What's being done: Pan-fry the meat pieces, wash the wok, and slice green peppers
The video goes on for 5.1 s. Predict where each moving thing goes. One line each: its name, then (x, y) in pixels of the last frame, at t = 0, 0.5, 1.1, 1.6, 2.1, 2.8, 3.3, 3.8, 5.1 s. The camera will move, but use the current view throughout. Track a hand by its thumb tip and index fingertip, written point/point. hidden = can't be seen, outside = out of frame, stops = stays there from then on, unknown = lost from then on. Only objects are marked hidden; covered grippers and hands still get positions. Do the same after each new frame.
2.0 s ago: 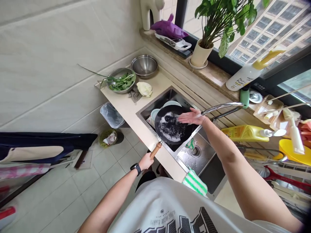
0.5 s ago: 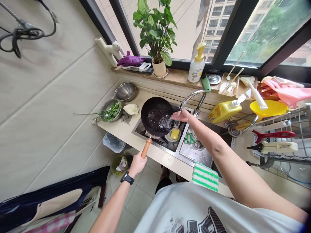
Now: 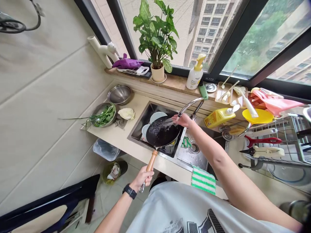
black wok with wooden handle: (163, 131) (163, 125) (165, 131) (161, 128) (162, 130) (160, 131) (160, 128) (154, 126) (135, 113)
left hand: (155, 172)/(152, 170) (153, 164)/(151, 162) (154, 173)/(150, 171) (155, 167)/(150, 165) (158, 173)/(153, 170) (155, 173)/(152, 171) (154, 167)/(148, 165) (146, 161)/(142, 160) (127, 169)/(121, 168)
right hand: (178, 113)/(175, 114) (186, 123)/(186, 122) (191, 133)/(192, 131) (192, 135)/(193, 134) (195, 137)/(195, 137) (191, 137)/(191, 136) (189, 132)/(191, 121) (183, 134)/(184, 126) (196, 134)/(190, 134)

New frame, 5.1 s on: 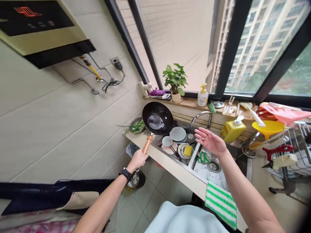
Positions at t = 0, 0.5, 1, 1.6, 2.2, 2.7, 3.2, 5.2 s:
black wok with wooden handle: (158, 118) (149, 140) (172, 136) (175, 136) (175, 137) (177, 136) (178, 137) (81, 210)
left hand: (149, 154)/(146, 153) (141, 180)/(137, 177) (164, 167)/(161, 166) (168, 164)/(165, 164) (165, 168)/(162, 166) (169, 166)/(167, 166) (170, 166)/(166, 165) outside
right hand: (201, 136)/(196, 136) (194, 152)/(196, 151) (208, 132)/(208, 132) (206, 132)/(207, 131) stops

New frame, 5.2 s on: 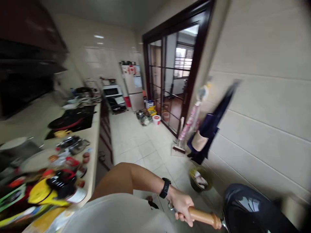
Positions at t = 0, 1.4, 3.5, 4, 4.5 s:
black wok with wooden handle: (253, 212) (88, 92) (72, 101) (74, 101) (74, 100)
metal tongs: hidden hidden (87, 103) (91, 94) (78, 97)
left hand: outside/(191, 222) (106, 111)/(107, 113) (95, 104)/(96, 104) stops

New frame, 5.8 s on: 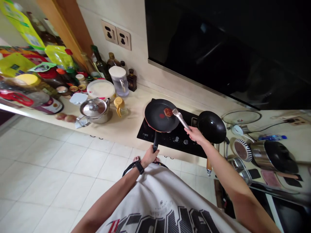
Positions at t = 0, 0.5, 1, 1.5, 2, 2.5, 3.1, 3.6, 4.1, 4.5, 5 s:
metal tongs: (182, 121) (180, 120) (178, 114) (178, 112) (171, 115) (172, 112) (176, 111) (174, 115) (168, 113) (176, 116) (177, 117)
browned piece of meat: (168, 113) (169, 112) (166, 107) (165, 108) (161, 108) (161, 107) (163, 107) (162, 107) (160, 106) (165, 106) (167, 109)
right hand: (184, 128)/(184, 129) (188, 129)/(188, 125) (182, 120)/(184, 118) (178, 118)/(179, 117) (176, 122)/(177, 120) (174, 119)/(176, 117) (179, 119)/(180, 117) (178, 123)/(179, 119) (176, 120)/(175, 114) (177, 120)/(177, 121) (185, 126)/(185, 119)

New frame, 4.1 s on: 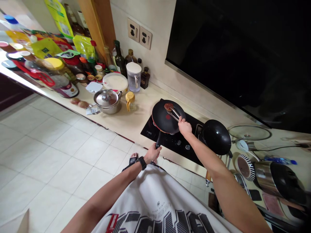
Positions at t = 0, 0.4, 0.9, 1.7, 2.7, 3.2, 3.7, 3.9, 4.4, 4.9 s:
metal tongs: (175, 115) (183, 119) (183, 120) (182, 119) (200, 127) (200, 122) (178, 117) (181, 118) (233, 175) (259, 212)
browned piece of meat: (169, 107) (173, 108) (175, 111) (174, 108) (196, 105) (197, 100) (171, 107) (174, 107) (225, 143) (245, 183)
left hand: (163, 147)/(159, 147) (162, 147)/(159, 147) (162, 147)/(158, 147) (163, 146)/(158, 147) (163, 146)/(158, 148) (163, 146)/(159, 148) (163, 146)/(159, 148) (163, 146)/(158, 148) (165, 153)/(160, 151) (154, 170)/(153, 167)
right hand: (182, 123)/(181, 117) (183, 124)/(183, 125) (190, 130)/(191, 124) (183, 127)/(184, 128) (203, 143)/(197, 138) (202, 139)/(197, 133) (181, 123)/(179, 123) (182, 123)/(180, 122) (233, 192)/(228, 186) (257, 218)/(255, 216)

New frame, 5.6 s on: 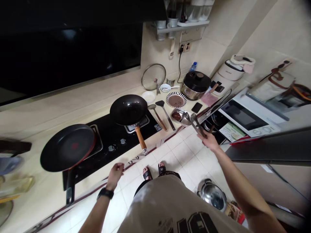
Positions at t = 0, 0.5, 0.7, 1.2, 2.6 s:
metal tongs: (196, 126) (194, 146) (192, 146) (187, 144) (165, 127)
left hand: (125, 163)/(123, 166) (127, 139)/(124, 143) (125, 141)/(120, 143) (126, 142)/(123, 140) (121, 165)/(124, 160)
right hand: (196, 134)/(198, 134) (194, 156)/(195, 156) (191, 157)/(193, 158) (187, 155)/(188, 155) (165, 137)/(169, 134)

